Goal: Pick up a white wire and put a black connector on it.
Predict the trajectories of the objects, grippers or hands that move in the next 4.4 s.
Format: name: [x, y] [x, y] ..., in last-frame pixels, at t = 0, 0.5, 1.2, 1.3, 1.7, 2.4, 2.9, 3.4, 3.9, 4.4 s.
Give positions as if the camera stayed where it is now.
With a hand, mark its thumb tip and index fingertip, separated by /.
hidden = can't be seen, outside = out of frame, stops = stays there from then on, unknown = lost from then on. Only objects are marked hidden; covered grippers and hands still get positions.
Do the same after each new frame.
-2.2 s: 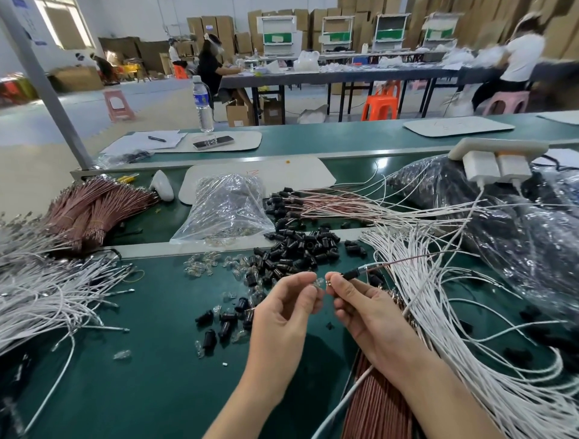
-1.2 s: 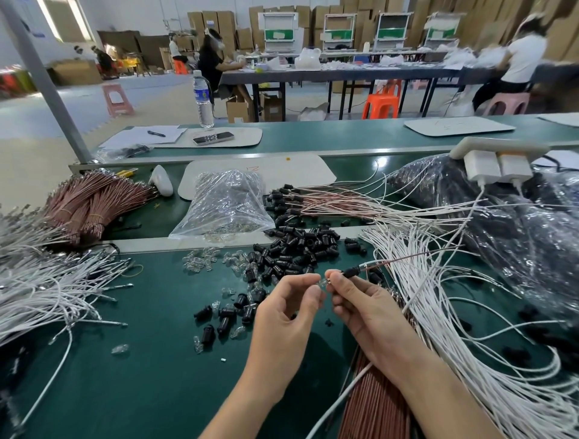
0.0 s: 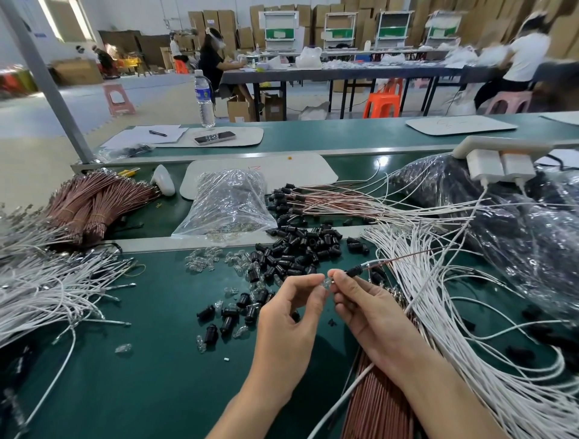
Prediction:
brown and white wire pair with black connector: [374, 264] [372, 266] [371, 265] [371, 265] [367, 268] [362, 268] [357, 267] [350, 272] [348, 279] [351, 286]
small clear plastic insert: [327, 282] [325, 283] [326, 284] [325, 283] [321, 287] [317, 289] [310, 283] hidden hidden hidden
left hand: [324, 290]/[329, 276] [321, 289]/[326, 276] [328, 293]/[331, 274] [326, 295]/[323, 269] [320, 297]/[322, 283] [323, 295]/[319, 286] [314, 290]/[313, 283] [316, 295]/[314, 282] [316, 286]/[311, 274] [315, 289]/[304, 300]
right hand: [336, 278]/[325, 277] [336, 279]/[323, 277] [333, 278]/[320, 276] [333, 278]/[321, 277] [328, 284]/[317, 282] [328, 279]/[315, 290] [344, 271]/[326, 271] [334, 279]/[315, 277] [328, 282]/[324, 275] [328, 284]/[320, 284]

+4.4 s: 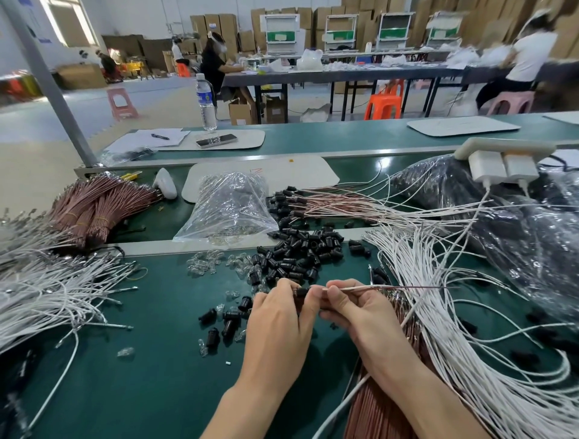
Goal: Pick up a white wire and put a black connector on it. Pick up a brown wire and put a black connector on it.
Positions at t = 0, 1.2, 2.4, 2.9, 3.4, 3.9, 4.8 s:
brown and white wire pair with black connector: [353, 289] [287, 260] hidden hidden hidden hidden hidden
brown wire: hidden hidden hidden [362, 337] [272, 318] [245, 262] [263, 264]
left hand: [316, 292]/[305, 303] [220, 262]/[221, 255] [379, 355]/[355, 366] [352, 339]/[344, 350] [286, 283]/[289, 292] [219, 265]/[223, 264] [234, 263]/[235, 265]
right hand: [330, 287]/[321, 287] [365, 262]/[350, 254] [386, 250]/[379, 254] [398, 251]/[381, 246] [342, 256]/[331, 249] [315, 266]/[319, 259] [334, 260]/[335, 248]

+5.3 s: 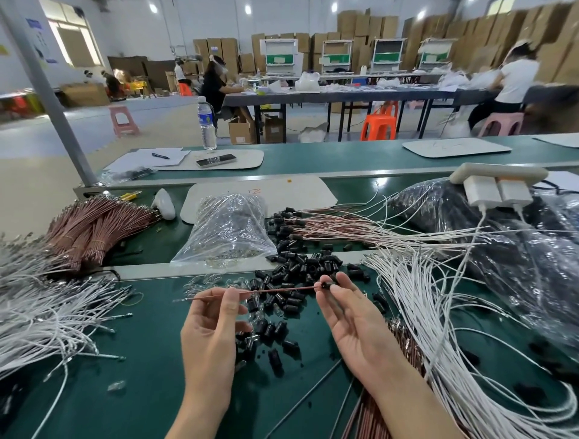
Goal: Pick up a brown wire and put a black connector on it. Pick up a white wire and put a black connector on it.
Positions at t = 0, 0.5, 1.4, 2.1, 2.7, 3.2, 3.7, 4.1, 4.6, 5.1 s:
brown wire: [258, 291] [256, 293] [263, 287] [293, 297] [328, 284] [526, 264] [530, 279] [419, 273] [385, 279] [374, 277]
black connector: [326, 286] [323, 286] [324, 283] [304, 292] [312, 290] [475, 263] [473, 274] [390, 275] [359, 284] [347, 284]
white wire: hidden hidden hidden hidden hidden [411, 312] [377, 278] [215, 292] [222, 317] [228, 321]
left hand: [233, 293]/[232, 294] [226, 295]/[227, 292] [236, 292]/[239, 294] [274, 306]/[275, 304] [290, 316]/[290, 306] [397, 299]/[387, 315] [366, 249]/[370, 268] [176, 258]/[189, 274] [287, 331]/[288, 319] [268, 317]/[275, 312]
right hand: [330, 289]/[330, 274] [328, 289]/[325, 271] [327, 290]/[322, 270] [305, 301]/[300, 278] [312, 298]/[307, 276] [473, 263]/[482, 243] [469, 280]/[474, 259] [388, 279]/[390, 259] [360, 284]/[357, 269] [349, 289]/[346, 269]

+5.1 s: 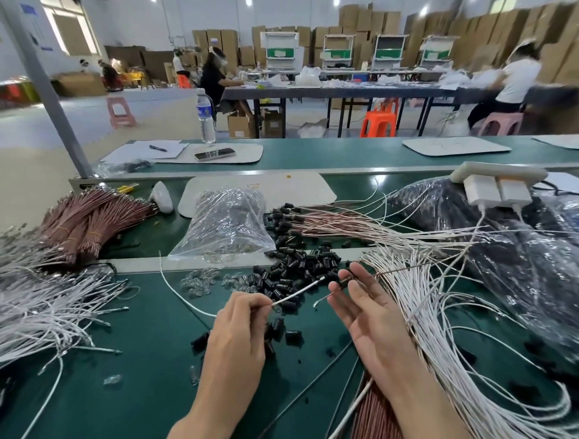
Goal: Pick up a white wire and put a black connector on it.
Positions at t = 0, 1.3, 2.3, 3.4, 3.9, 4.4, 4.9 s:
brown wire: [373, 274] [349, 283] [342, 296] [324, 289] [309, 282] [275, 255] [224, 215]
black connector: [346, 281] [325, 291] [303, 307] [270, 296] [244, 287] [218, 277] [202, 274]
white wire: [226, 316] [227, 322] [238, 324] [283, 293] [328, 278] [302, 259] [282, 242]
left hand: [266, 313]/[273, 308] [272, 312]/[279, 303] [277, 316]/[288, 297] [260, 308]/[266, 288] [236, 300]/[243, 281] [215, 286]/[219, 274] [202, 287]/[202, 276]
right hand: [348, 286]/[345, 266] [328, 294]/[321, 275] [314, 299]/[298, 293] [382, 272]/[376, 272] [446, 269]/[432, 263] [425, 265]/[408, 256] [345, 296]/[335, 281]

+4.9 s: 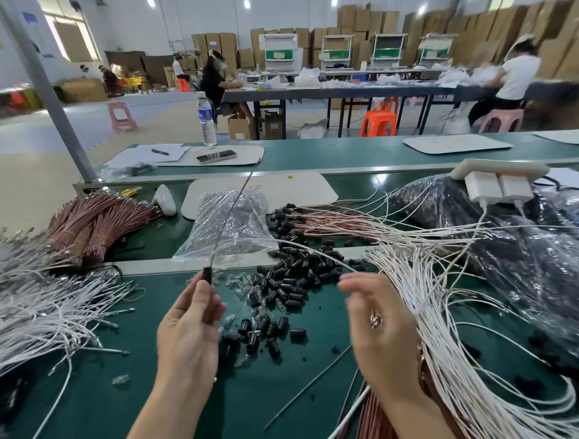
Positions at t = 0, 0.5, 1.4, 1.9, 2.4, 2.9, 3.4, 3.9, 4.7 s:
brown wire: [228, 215] [340, 281] [337, 275] [338, 275] [334, 275] [330, 278] [333, 283] [333, 276] [343, 281]
black connector: [207, 274] [304, 306] [311, 299] [312, 302] [312, 301] [311, 302] [314, 302] [310, 300] [315, 298]
white wire: [285, 242] [353, 269] [347, 266] [346, 265] [343, 263] stops
left hand: [207, 287]/[207, 276] [293, 312]/[294, 297] [292, 312]/[298, 319] [293, 314]/[300, 323] [294, 316]/[300, 328] [291, 317]/[297, 330] [294, 320]/[298, 318] [289, 315]/[293, 327] [288, 312]/[292, 322]
right hand: [349, 294]/[339, 278] [312, 299]/[301, 293] [316, 293]/[303, 286] [296, 313]/[299, 287] [296, 315]/[298, 286] [297, 318]/[297, 285] [296, 314]/[298, 287] [298, 317]/[299, 282] [299, 307]/[289, 310]

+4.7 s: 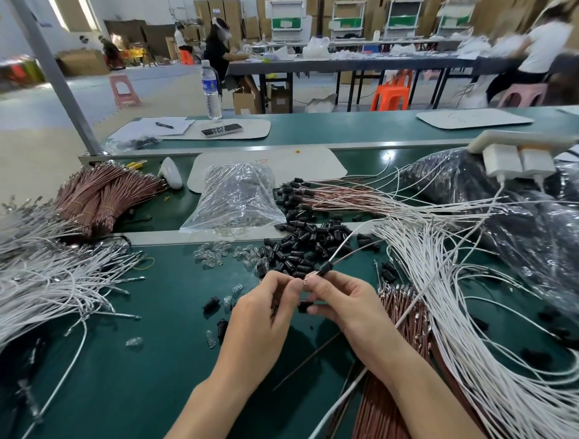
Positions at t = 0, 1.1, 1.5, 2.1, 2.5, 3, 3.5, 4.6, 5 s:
brown wire: [353, 253] [358, 248] [359, 250] [357, 257] stops
black connector: [324, 269] [337, 262] [337, 263] [335, 267] [336, 266] [335, 266] [334, 267] [332, 271] [331, 270]
white wire: [350, 234] [362, 232] [361, 232] [358, 237] stops
left hand: [297, 282]/[300, 292] [239, 296]/[246, 285] [297, 284]/[297, 268] [301, 282]/[301, 272] [307, 287]/[308, 281] [308, 292]/[313, 285] [304, 287]/[307, 280] [305, 288]/[305, 280] [310, 293]/[306, 276]
right hand: [308, 276]/[297, 280] [322, 268]/[313, 273] [323, 268]/[313, 272] [319, 273]/[306, 278] [319, 272]/[311, 275] [319, 272]/[311, 276] [318, 273]/[306, 280] [314, 277]/[311, 282] [314, 276]/[302, 278]

